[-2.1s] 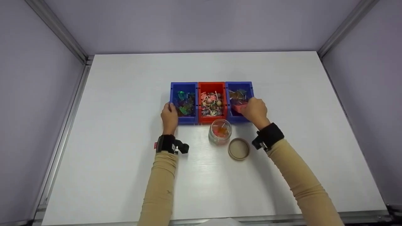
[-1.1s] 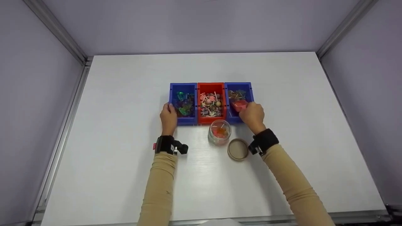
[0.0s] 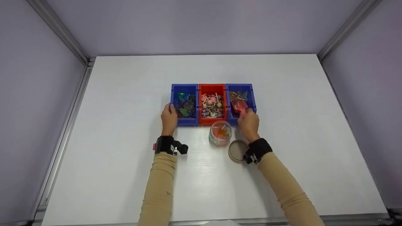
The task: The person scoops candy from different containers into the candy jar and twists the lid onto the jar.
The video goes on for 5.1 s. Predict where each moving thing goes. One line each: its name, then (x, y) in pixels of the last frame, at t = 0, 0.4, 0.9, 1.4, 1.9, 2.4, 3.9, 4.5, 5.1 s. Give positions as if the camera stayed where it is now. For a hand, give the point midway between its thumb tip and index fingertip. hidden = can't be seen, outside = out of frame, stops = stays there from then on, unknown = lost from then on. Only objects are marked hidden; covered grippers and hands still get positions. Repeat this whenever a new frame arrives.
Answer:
pink plastic scoop: (240, 107) (242, 108) (243, 110) (243, 110) (245, 112) (243, 115) (241, 128) stops
pink lollipop: hidden hidden (238, 105) (238, 107) (239, 108) (236, 112) (231, 127) (218, 132) (218, 132)
right hand: (243, 113) (245, 114) (248, 117) (250, 116) (255, 117) (255, 121) (253, 128) (251, 125) (253, 123)

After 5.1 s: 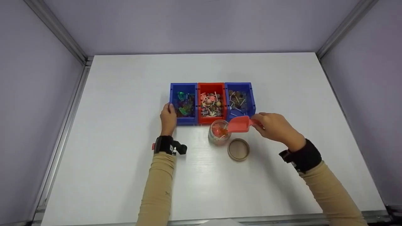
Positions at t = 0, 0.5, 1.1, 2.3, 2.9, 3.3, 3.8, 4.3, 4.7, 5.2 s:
pink plastic scoop: (241, 124) (248, 113) (242, 112) (235, 110) (235, 111) (236, 110) (237, 109) (237, 108) stops
right hand: (253, 122) (257, 112) (252, 109) (238, 106) (239, 108) (239, 110) (241, 112) (238, 114) (237, 110) (237, 110)

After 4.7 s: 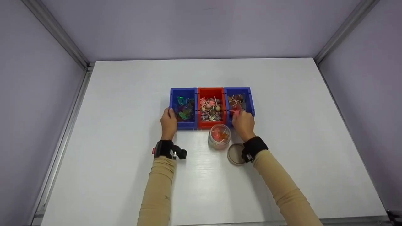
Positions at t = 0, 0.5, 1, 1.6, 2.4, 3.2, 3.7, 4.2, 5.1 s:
pink plastic scoop: (236, 111) (235, 110) (236, 111) (237, 111) (239, 107) (240, 106) (242, 106) (245, 108) (244, 118)
scoopful of orange and purple lollipops: hidden hidden hidden hidden (235, 100) (236, 99) (238, 102) (240, 103) (237, 114)
right hand: (236, 114) (236, 114) (236, 114) (237, 115) (242, 113) (246, 112) (249, 112) (253, 113) (254, 121)

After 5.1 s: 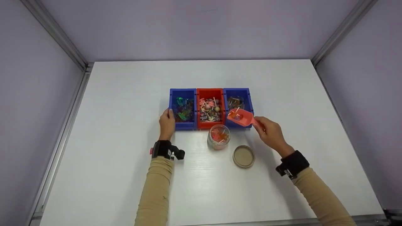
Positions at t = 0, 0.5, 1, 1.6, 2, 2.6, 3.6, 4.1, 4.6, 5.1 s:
pink plastic scoop: (243, 118) (240, 128) (239, 132) (240, 132) (240, 132) (240, 132) (243, 133) (248, 119) (244, 117) (243, 116)
scoopful of orange and purple lollipops: (236, 115) (231, 126) (230, 131) (230, 133) (230, 134) (220, 136) (220, 136) hidden hidden hidden
right hand: (253, 121) (250, 130) (249, 133) (250, 132) (250, 132) (250, 131) (254, 132) (257, 121) (254, 117) (248, 110)

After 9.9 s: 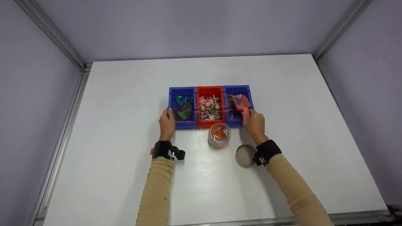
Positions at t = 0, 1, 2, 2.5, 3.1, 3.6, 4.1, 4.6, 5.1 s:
pink plastic scoop: (242, 104) (243, 109) (240, 122) (239, 129) (241, 131) (241, 131) (240, 130) (241, 131) (248, 121)
scoopful of blue and pink lollipops: (237, 100) (237, 106) (233, 121) (230, 129) (232, 132) (233, 133) (220, 134) stops
right hand: (245, 112) (250, 115) (251, 125) (249, 130) (251, 133) (252, 133) (250, 131) (251, 132) (259, 123)

